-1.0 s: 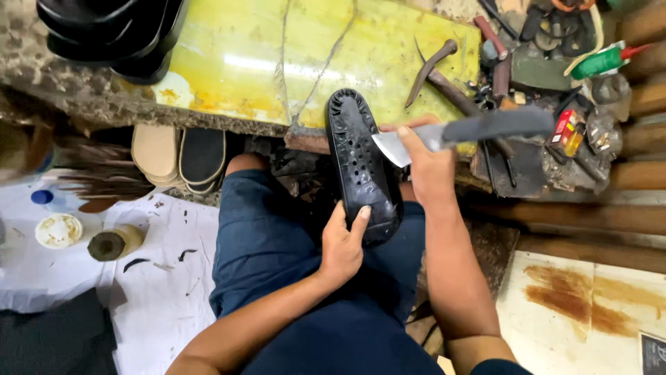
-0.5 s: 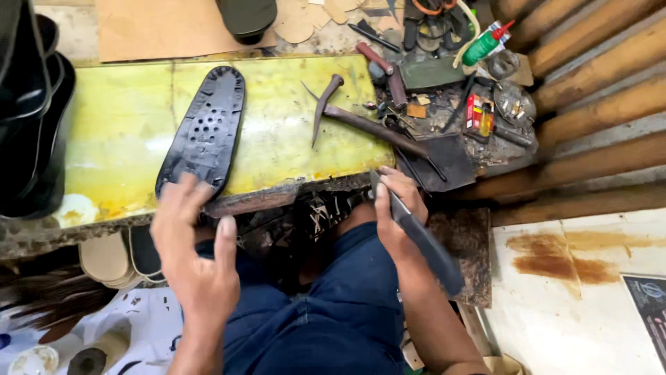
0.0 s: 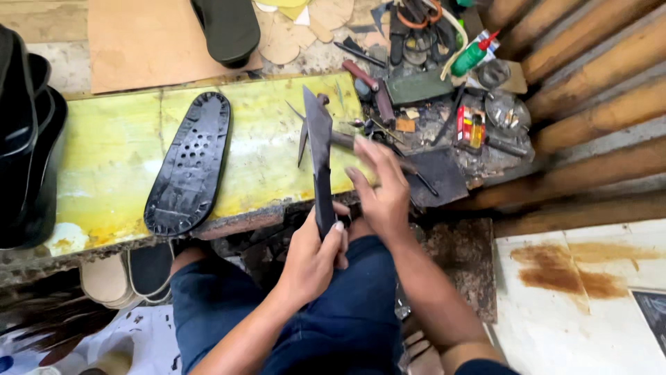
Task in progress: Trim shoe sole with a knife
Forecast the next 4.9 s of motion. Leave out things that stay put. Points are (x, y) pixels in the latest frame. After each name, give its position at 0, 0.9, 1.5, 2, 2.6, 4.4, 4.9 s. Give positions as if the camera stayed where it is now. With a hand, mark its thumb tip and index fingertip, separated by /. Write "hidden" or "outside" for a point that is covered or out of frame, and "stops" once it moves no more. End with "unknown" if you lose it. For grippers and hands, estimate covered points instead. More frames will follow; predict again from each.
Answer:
black perforated shoe sole: (190, 162) (190, 162) (191, 156) (194, 151) (190, 158) (187, 159) (102, 150)
knife with black handle: (322, 172) (427, 125) (440, 117) (438, 123) stops
curved cream-colored stick: (460, 44) (460, 44) (460, 44) (462, 35) outside hidden hidden
left hand: (338, 224)/(350, 213) (171, 164)/(140, 144) (228, 141)/(180, 115) (229, 138)/(180, 111) (224, 137)/(177, 112) (224, 137)/(180, 115) (88, 111)/(81, 99)
right hand: (350, 166)/(350, 142) (431, 123)/(435, 111) (432, 125)/(435, 124) (453, 74)/(459, 74) (512, 0)/outside unknown

